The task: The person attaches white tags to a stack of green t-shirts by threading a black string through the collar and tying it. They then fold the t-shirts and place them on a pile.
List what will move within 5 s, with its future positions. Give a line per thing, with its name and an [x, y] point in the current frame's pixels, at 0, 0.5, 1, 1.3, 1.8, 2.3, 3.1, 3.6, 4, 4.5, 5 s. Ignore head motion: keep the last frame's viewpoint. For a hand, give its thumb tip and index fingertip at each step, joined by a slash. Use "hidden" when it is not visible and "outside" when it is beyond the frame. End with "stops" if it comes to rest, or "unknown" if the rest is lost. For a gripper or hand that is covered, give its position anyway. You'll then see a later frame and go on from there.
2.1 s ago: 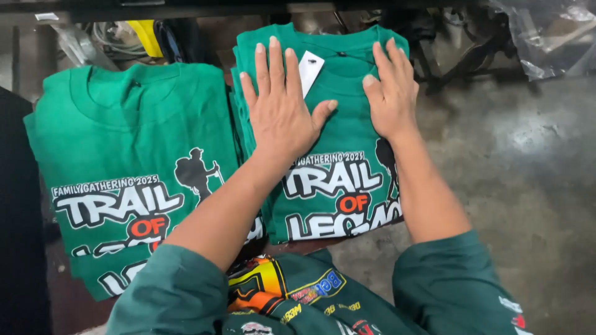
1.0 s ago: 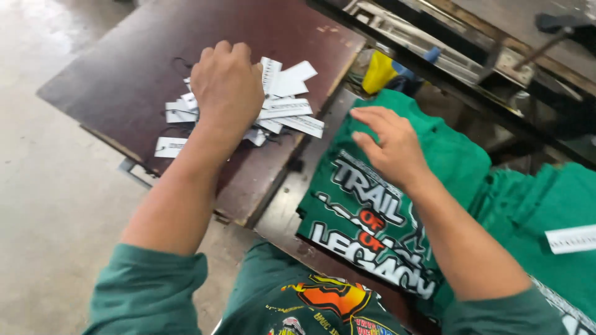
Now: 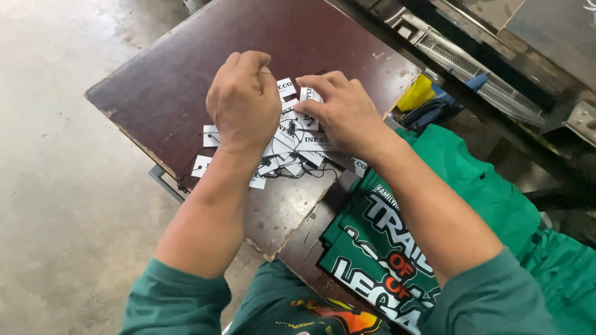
white hang tag with black string: [310, 106] [337, 72] [545, 118] [499, 192] [424, 221] [414, 220] [417, 223] [445, 234] [401, 262] [405, 259] [408, 241]
folded green printed t-shirt: [442, 219] [442, 219] [442, 219] [442, 219] [442, 219] [442, 219] [437, 219] [452, 228] [417, 248] [416, 246] [416, 243]
left hand: [258, 69]/[267, 63] [277, 75]/[284, 65] [396, 153]/[396, 137] [457, 293]/[456, 273] [441, 258]/[449, 250] [458, 255]/[445, 251] [391, 257]/[413, 249] [433, 246]/[435, 241] [374, 312]/[395, 276] [409, 291]/[418, 262] [409, 247]/[407, 226]
right hand: [317, 117]/[300, 110] [342, 65]/[340, 70] [557, 124]/[548, 115] [513, 198]/[508, 196] [459, 262]/[467, 247] [466, 253]/[470, 259] [443, 294]/[441, 286] [511, 307]/[486, 279] outside/[430, 308] [433, 281]/[435, 291] [472, 274]/[473, 276]

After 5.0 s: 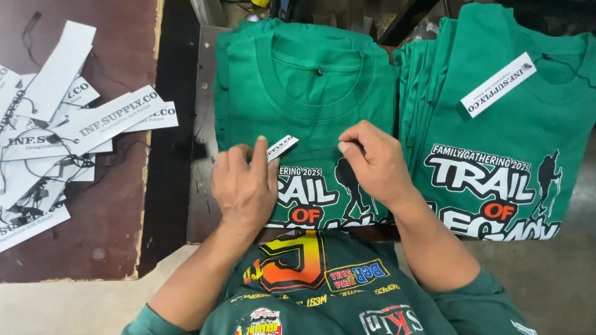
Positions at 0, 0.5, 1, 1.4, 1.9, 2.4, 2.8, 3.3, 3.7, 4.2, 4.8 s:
white hang tag with black string: [277, 151] [257, 165] [284, 150] [285, 132] [314, 145] stops
left hand: [274, 158]/[262, 139] [337, 138]/[337, 131] [302, 60]/[304, 63] [280, 11]/[286, 16] [306, 61]/[301, 65] [315, 70]/[309, 73] [313, 69]/[308, 72] [307, 64]/[304, 67] [308, 65]/[304, 71] stops
right hand: [342, 141]/[343, 142] [337, 130]/[338, 121] [327, 73]/[322, 64] [321, 73]/[322, 67] [315, 72]/[324, 64] [324, 51]/[326, 59] [326, 66]/[321, 61] [321, 59]/[322, 65] [317, 64]/[325, 70] [324, 58]/[326, 68] [331, 79]/[334, 71]

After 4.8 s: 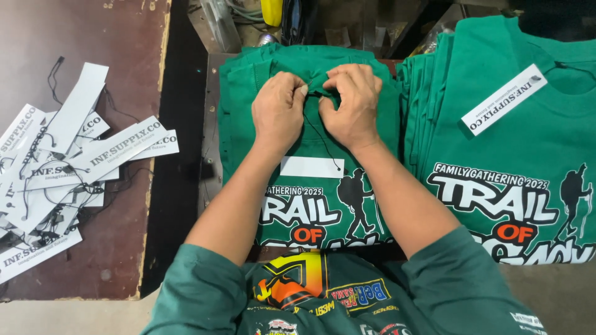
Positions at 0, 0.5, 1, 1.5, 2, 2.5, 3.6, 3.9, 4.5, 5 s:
right hand: [327, 99]/[328, 92] [322, 84]/[330, 94] [322, 85]/[331, 94] [322, 85]/[331, 94] [322, 85]/[331, 94] [322, 86]/[331, 95] [327, 84]/[329, 95] stops

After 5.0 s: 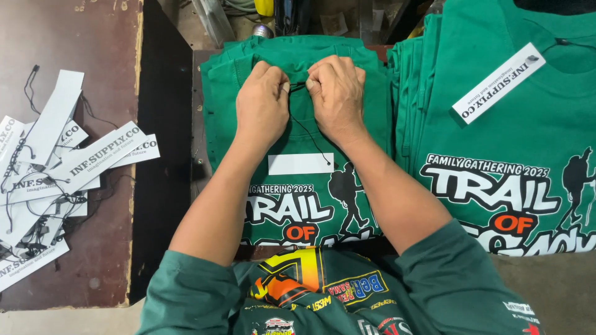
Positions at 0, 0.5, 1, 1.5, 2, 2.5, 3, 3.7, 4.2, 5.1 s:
right hand: [309, 77]/[313, 87] [310, 79]/[313, 87] [308, 77]/[313, 86] [308, 77]/[313, 86] [309, 78]/[314, 87] [308, 77]/[314, 86] [307, 77]/[314, 86] [306, 82]/[313, 87] [317, 91]/[311, 90] [287, 82]/[295, 90]

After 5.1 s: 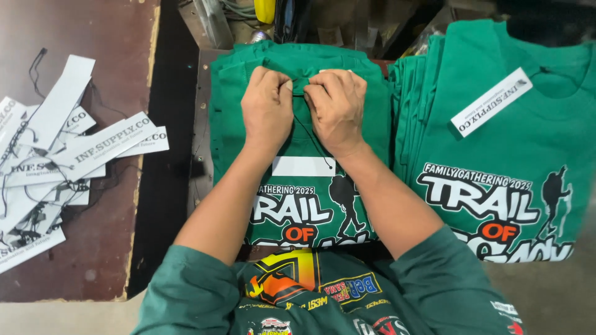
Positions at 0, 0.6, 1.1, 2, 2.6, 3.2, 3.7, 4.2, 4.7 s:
left hand: [286, 82]/[285, 84] [285, 82]/[285, 89] [286, 83]/[286, 89] [290, 85]/[290, 92] stops
right hand: [301, 86]/[307, 94] [299, 90]/[307, 99] [298, 95]/[307, 101] [314, 93]/[317, 98] [312, 88]/[318, 96] [310, 84]/[316, 94] [312, 84]/[317, 93] stops

